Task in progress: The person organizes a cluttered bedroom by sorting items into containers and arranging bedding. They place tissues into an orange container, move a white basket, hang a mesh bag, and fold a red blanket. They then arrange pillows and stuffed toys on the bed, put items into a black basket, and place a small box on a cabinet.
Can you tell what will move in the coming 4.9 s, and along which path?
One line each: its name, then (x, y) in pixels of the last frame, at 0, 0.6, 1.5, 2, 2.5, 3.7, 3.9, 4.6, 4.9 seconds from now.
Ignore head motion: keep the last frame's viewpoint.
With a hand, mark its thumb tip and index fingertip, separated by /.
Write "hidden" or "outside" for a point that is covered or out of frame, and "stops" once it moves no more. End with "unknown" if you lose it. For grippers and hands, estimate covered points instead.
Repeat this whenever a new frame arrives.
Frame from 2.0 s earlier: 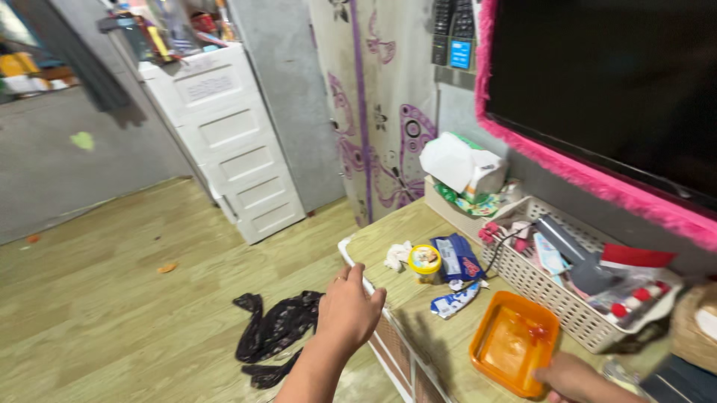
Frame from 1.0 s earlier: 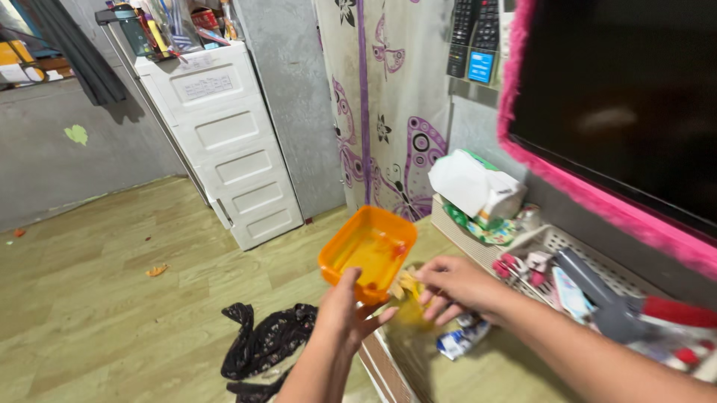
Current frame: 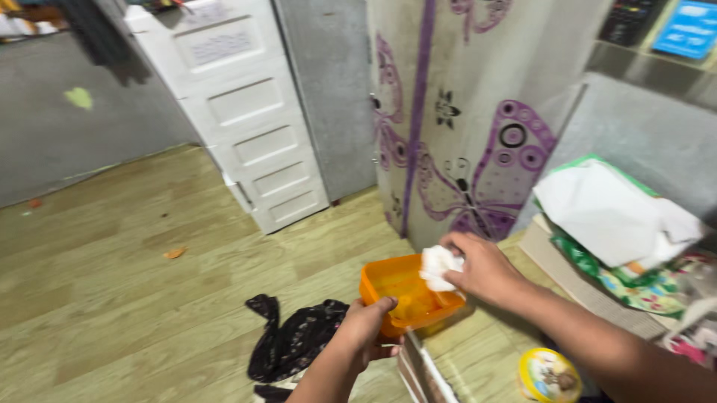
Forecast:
orange plastic container: (410, 294) (445, 294) (485, 313) outside stops
crumpled white tissue: (440, 268) (469, 280) stops
dark blue plastic packet: (572, 336) (560, 338) (604, 347) stops
white perforated basket: (694, 342) (694, 342) outside outside outside outside outside outside outside
left hand: (391, 300)/(388, 303) (416, 304)/(408, 307) (451, 318)/(417, 296) outside outside outside outside outside outside
right hand: (449, 272)/(447, 246) (564, 339)/(559, 296) outside outside outside outside outside outside outside

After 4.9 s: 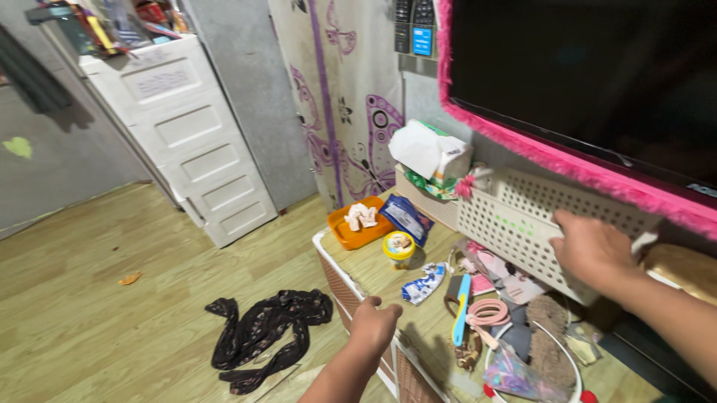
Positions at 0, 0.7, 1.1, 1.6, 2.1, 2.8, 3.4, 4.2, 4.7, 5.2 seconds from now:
left hand: (398, 307)/(377, 300) (358, 271)/(326, 259) (205, 268)/(174, 269) outside outside outside unknown
right hand: (552, 242)/(555, 226) (442, 240)/(441, 200) (262, 243)/(251, 207) (45, 231)/(28, 202) outside outside unknown

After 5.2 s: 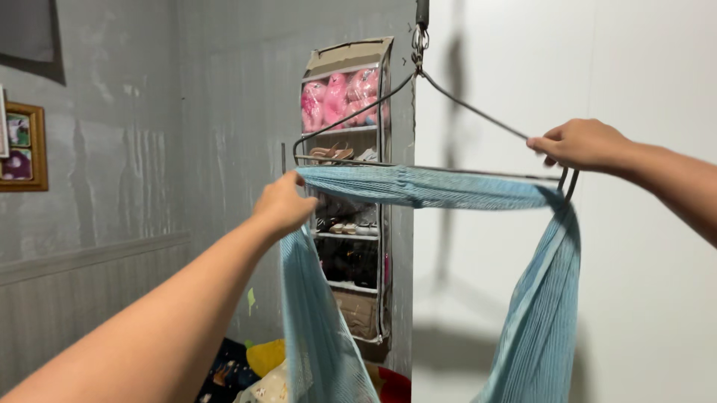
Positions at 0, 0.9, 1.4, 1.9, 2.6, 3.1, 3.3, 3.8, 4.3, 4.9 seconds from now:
light blue mesh hammock on a metal hanger: (426, 269) (363, 254) (376, 230) (384, 208) (402, 188) (430, 165) (435, 159) (429, 166) (383, 169) (383, 169)
left hand: (314, 202)/(300, 183) (319, 224)/(307, 209) (322, 225)/(312, 215) (329, 195)/(322, 187) (343, 172)/(337, 163) (358, 154)/(353, 145) (360, 153)/(354, 144) (355, 160)/(349, 151) (329, 188)/(319, 178) (268, 222)/(253, 215)
right hand: (531, 147)/(546, 155) (391, 172)/(394, 192) (396, 159)/(401, 178) (390, 144)/(391, 155) (399, 129)/(397, 132) (436, 83)/(426, 90) (442, 83)/(428, 91) (433, 116)/(427, 120) (348, 172)/(349, 160) (304, 229)/(307, 218)

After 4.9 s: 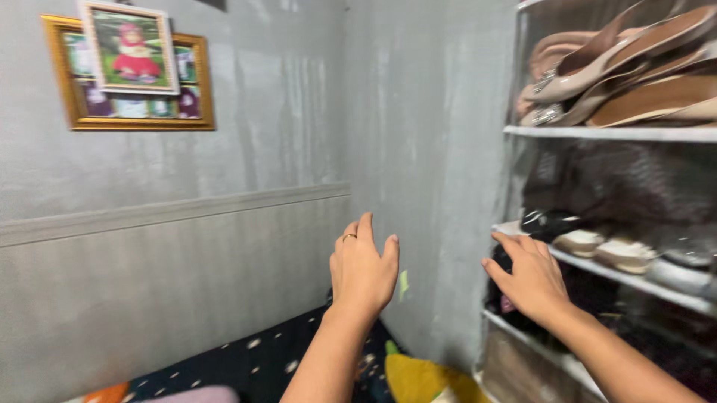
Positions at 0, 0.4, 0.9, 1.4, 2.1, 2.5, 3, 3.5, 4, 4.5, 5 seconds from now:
red teddy bear blanket: hidden hidden outside outside outside outside outside (381, 345) (196, 331) outside outside
left hand: (392, 238)/(363, 213) (279, 305)/(250, 276) outside outside (391, 393)/(376, 362) (401, 340)/(391, 320) (351, 346)/(341, 326) (268, 322)/(251, 305) (132, 334)/(97, 331) (216, 339)/(188, 329) (263, 342)/(244, 324)
right hand: (485, 263)/(495, 234) (417, 311)/(428, 280) outside outside outside outside outside (405, 215)/(402, 211) (281, 199)/(281, 199) (328, 311)/(345, 297) (403, 376)/(416, 354)

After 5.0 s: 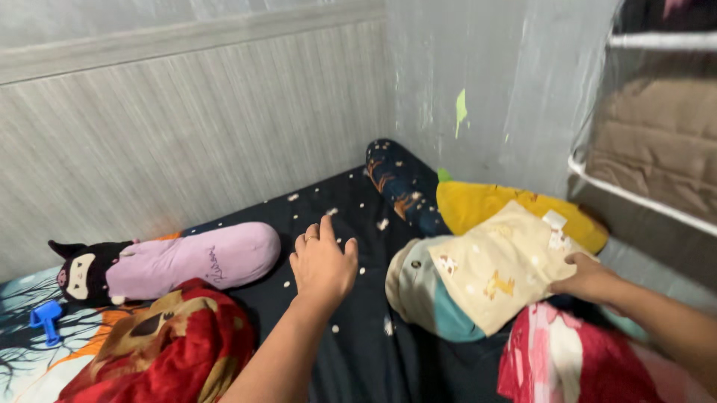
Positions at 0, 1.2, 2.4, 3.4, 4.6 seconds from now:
pink patterned blanket: (583, 358) (407, 16) (341, 190) (57, 346) hidden
left hand: (352, 243)/(322, 216) (280, 143)/(238, 110) outside outside (251, 225)/(210, 204)
right hand: (550, 290)/(568, 260) outside (364, 287)/(353, 279) (420, 46)/(409, 32) (466, 234)/(466, 191)

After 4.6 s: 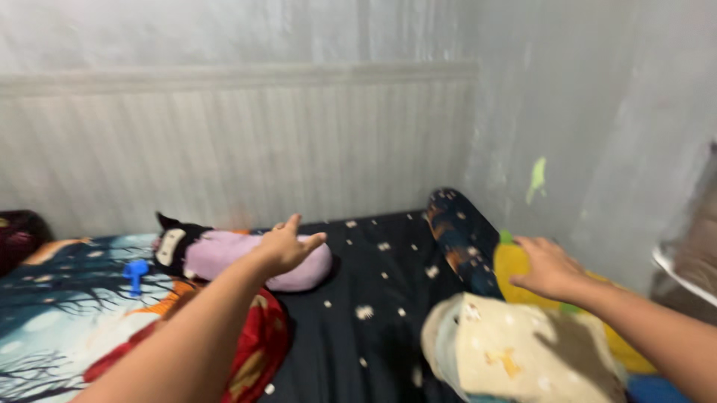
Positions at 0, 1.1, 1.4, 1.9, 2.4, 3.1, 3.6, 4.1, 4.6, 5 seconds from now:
small cream pillow: (532, 353) (557, 217) (501, 111) (367, 261) (367, 261) (367, 261) (367, 261) (367, 261) hidden hidden
teal and white bubble tea plush: (448, 347) (448, 347) (448, 347) (448, 347) (520, 312) (512, 256) (393, 139) (218, 221) stops
left hand: (320, 237)/(289, 214) (348, 301)/(305, 290) (339, 292)/(294, 281) (340, 290)/(289, 280) (342, 278)/(294, 270) (331, 295)/(279, 287) (280, 287)/(234, 289) (299, 272)/(255, 270) (417, 263)/(382, 244) (467, 282)/(436, 254)
right hand: (512, 282)/(517, 241) (466, 177)/(455, 182) (409, 131)/(387, 140) (446, 220)/(439, 237) (536, 311)/(551, 323) (522, 265)/(526, 278) (383, 113)/(380, 112) (367, 180)/(366, 165) (514, 265)/(519, 243) (644, 346)/(656, 325)

